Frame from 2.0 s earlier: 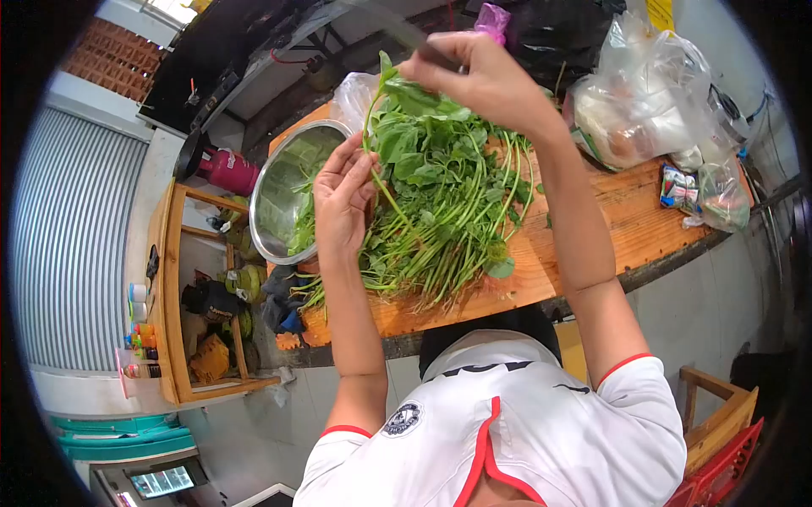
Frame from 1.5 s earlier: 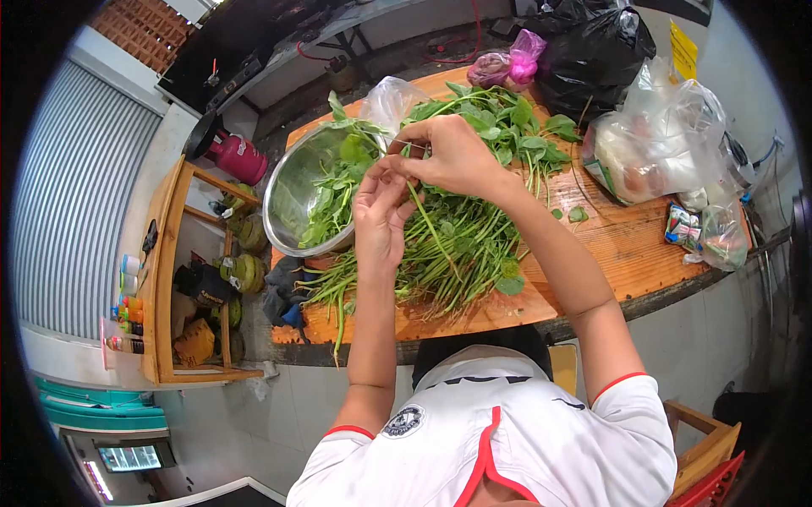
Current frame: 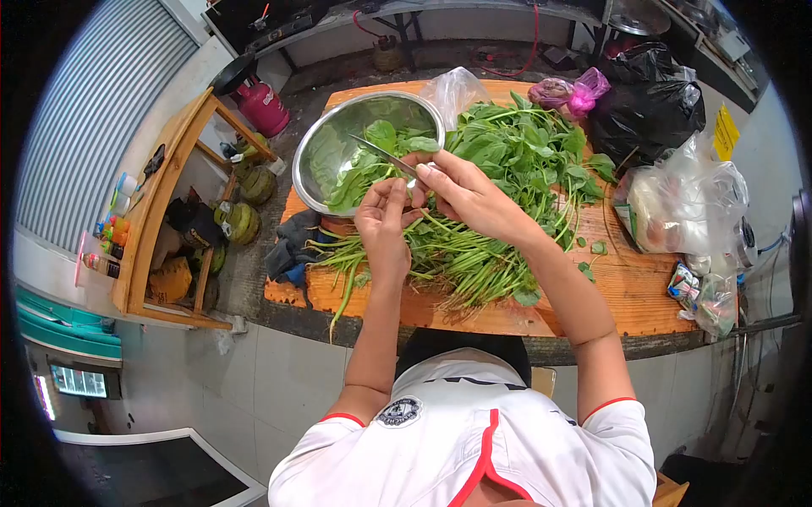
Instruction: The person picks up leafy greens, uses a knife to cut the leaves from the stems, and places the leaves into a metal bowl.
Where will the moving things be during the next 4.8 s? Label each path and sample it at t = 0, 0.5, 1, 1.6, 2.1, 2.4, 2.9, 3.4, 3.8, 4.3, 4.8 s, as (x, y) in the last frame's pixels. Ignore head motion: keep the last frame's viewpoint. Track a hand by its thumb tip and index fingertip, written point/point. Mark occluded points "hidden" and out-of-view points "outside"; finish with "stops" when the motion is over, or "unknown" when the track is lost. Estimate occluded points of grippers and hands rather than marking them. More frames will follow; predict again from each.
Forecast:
steel kitchen knife: (401, 166) (397, 168) (374, 163) (390, 163) (416, 135) (405, 120) (408, 164) (364, 169) (369, 172) (370, 149) (385, 163)
leafy green stalk: (409, 196) (407, 195) (389, 207) (351, 218) (351, 221) (352, 224) (350, 225) (370, 211) (374, 204) (379, 191) (375, 196)
left hand: (396, 182)/(405, 184) (398, 185)/(401, 185) (383, 195)/(384, 185) (337, 207)/(340, 199) (338, 211)/(342, 203) (340, 212)/(343, 205) (340, 213)/(344, 207) (361, 184)/(368, 182) (365, 182)/(371, 178) (378, 197)/(378, 186) (374, 199)/(374, 186)
right hand: (423, 168)/(407, 163) (415, 171)/(398, 169) (387, 167)/(382, 176) (403, 199)/(406, 183) (399, 155)/(411, 160) (389, 129)/(410, 138) (395, 190)/(404, 189) (376, 175)/(364, 164) (374, 179)/(366, 170) (375, 152)/(376, 152) (376, 151)/(378, 159)

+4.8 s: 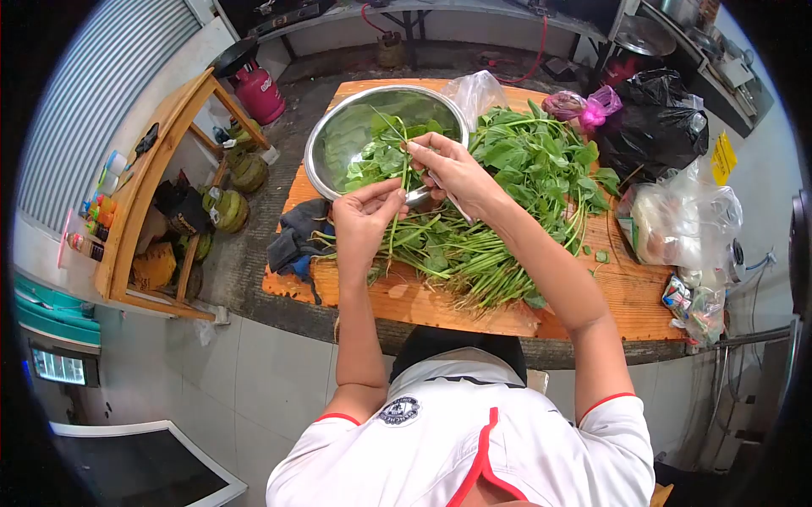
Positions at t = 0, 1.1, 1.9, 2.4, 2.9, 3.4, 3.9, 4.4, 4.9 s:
steel kitchen knife: (416, 157) (418, 170) (430, 159) (404, 185) (412, 175) (461, 154) (672, 139) (695, 182) (649, 162)
leafy green stalk: (402, 190) (402, 201) (388, 211) (388, 209) (380, 230) hidden hidden hidden hidden
left hand: (401, 193)/(401, 180) (402, 189)/(402, 176) (390, 189)/(391, 183) (387, 177)/(388, 174) (385, 192)/(382, 186) (404, 227)/(413, 217) (479, 224)/(484, 219) (541, 238)/(541, 231) (542, 152)/(538, 150)
right hand: (410, 144)/(408, 153) (412, 160)/(407, 169) (427, 143)/(423, 135) (410, 180)/(394, 173) (402, 160)/(393, 176) (440, 132)/(436, 118) (664, 128)/(659, 104) (713, 139)/(701, 123) (689, 130)/(678, 125)

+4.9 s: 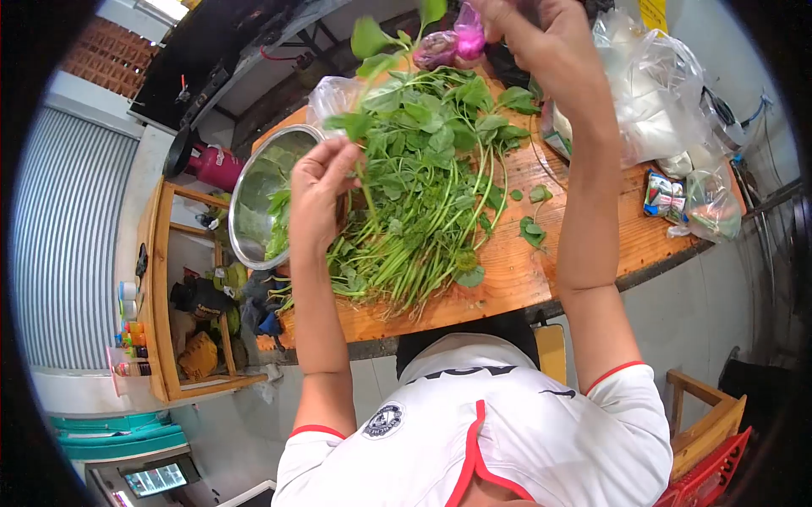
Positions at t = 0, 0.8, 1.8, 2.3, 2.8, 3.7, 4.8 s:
steel kitchen knife: (459, 76) (383, 108) (319, 168) (310, 207) (313, 203) (319, 197) (265, 257)
leafy green stalk: (357, 150) (337, 148) (317, 204) (309, 249) (311, 247) (311, 247) (264, 267)
left hand: (351, 148)/(356, 144) (323, 146)/(339, 139) (305, 208)/(308, 196) (302, 256)/(302, 241) (311, 254)/(304, 236) (311, 256)/(306, 235) (267, 259)/(251, 270)
right hand: outside (373, 145)/(385, 141) (308, 204)/(325, 209) (302, 244)/(312, 247) (303, 245)/(311, 244) (307, 230)/(309, 218) (269, 256)/(268, 252)

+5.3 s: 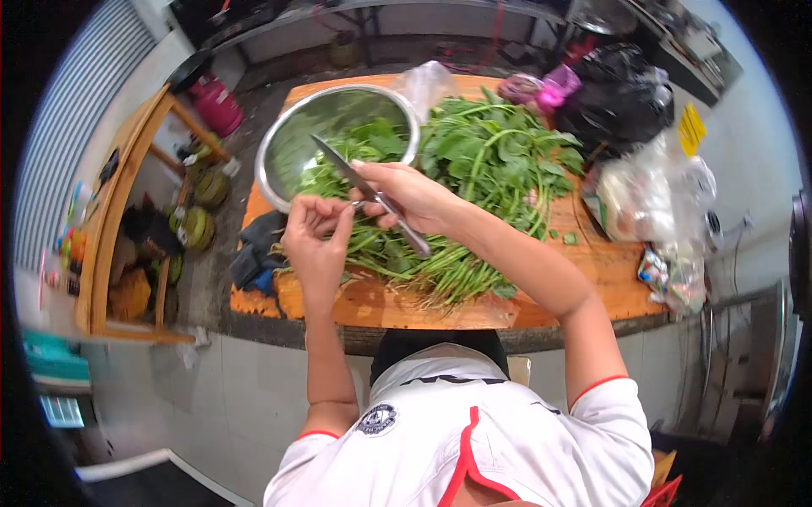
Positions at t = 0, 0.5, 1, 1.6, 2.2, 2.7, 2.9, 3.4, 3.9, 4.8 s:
steel kitchen knife: (365, 190) (592, 104) (671, 120) (594, 97) (475, 148) (460, 166) (445, 174) (427, 200) (461, 168) (436, 187)
long curved leafy green stalk: (485, 147) (485, 147) (469, 159) (432, 110) (419, 126) (349, 180) (340, 206) (329, 221) (315, 229) (323, 235)
left hand: (350, 209)/(331, 212) (380, 232)/(388, 219) (520, 130)/(515, 124) (479, 61)/(472, 63) (440, 107)/(436, 99) (348, 162)/(343, 153) (338, 194)/(331, 185) (326, 214)/(323, 202) (307, 221)/(302, 210) (320, 231)/(312, 219)
right hand: (358, 164)/(349, 183) (574, 97)/(563, 102) (661, 110)/(640, 98) (570, 118)/(565, 119) (455, 176)/(469, 155) (458, 181)/(464, 173) (450, 194)/(444, 183) (429, 223)/(423, 204) (435, 203)/(435, 191) (442, 205)/(449, 194)

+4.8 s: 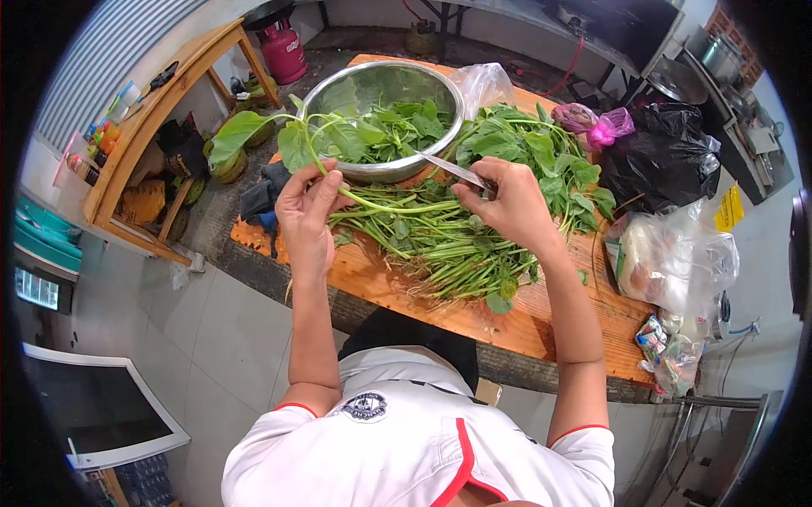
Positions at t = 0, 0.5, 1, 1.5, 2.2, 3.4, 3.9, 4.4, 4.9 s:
steel kitchen knife: (461, 174) (449, 213) (461, 181) (441, 192) (466, 167) (413, 127) (410, 121) (415, 108) (415, 107)
long curved leafy green stalk: (339, 189) (328, 180) (332, 178) (354, 176) (198, 198) (368, 148) (369, 150) (360, 140) (367, 143)
left hand: (334, 177)/(330, 165) (320, 168)/(320, 157) (326, 166)/(326, 156) (359, 172)/(357, 160) (160, 155)/(188, 123) (360, 144)/(383, 136) (372, 136)/(394, 130) (370, 115)/(392, 112) (368, 121)/(382, 115)
right hand: (461, 192)/(472, 185) (456, 209)/(441, 193) (431, 197)/(439, 185) (440, 210)/(431, 188) (483, 195)/(478, 170) (428, 114)/(399, 108) (421, 105)/(400, 109) (424, 88)/(407, 92) (419, 92)/(393, 96)

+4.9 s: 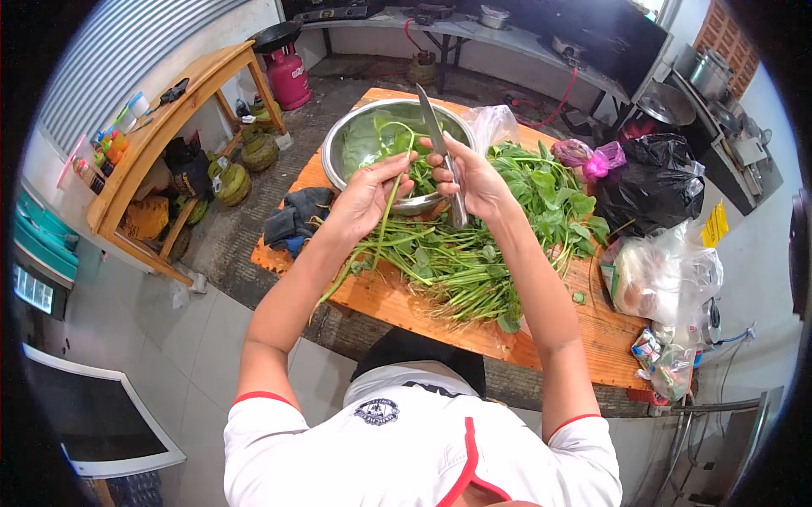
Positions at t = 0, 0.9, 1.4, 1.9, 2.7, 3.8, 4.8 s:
steel kitchen knife: (441, 150) (434, 155) (433, 157) (424, 165) (425, 166) (439, 156) (426, 177)
long curved leafy green stalk: (398, 180) (398, 185) (393, 192) (398, 195) (393, 200) (392, 210) (401, 203)
left hand: (402, 160)/(411, 155) (406, 160)/(415, 159) (401, 163)/(408, 158) (408, 165)/(414, 162) (401, 170)/(403, 166) (404, 171)/(403, 171) (391, 147)/(397, 146)
right hand: (446, 136)/(422, 138) (438, 142)/(422, 141) (436, 144)/(421, 147) (428, 152)/(416, 154) (429, 154)/(410, 154) (441, 140)/(422, 143) (407, 192)/(408, 194)

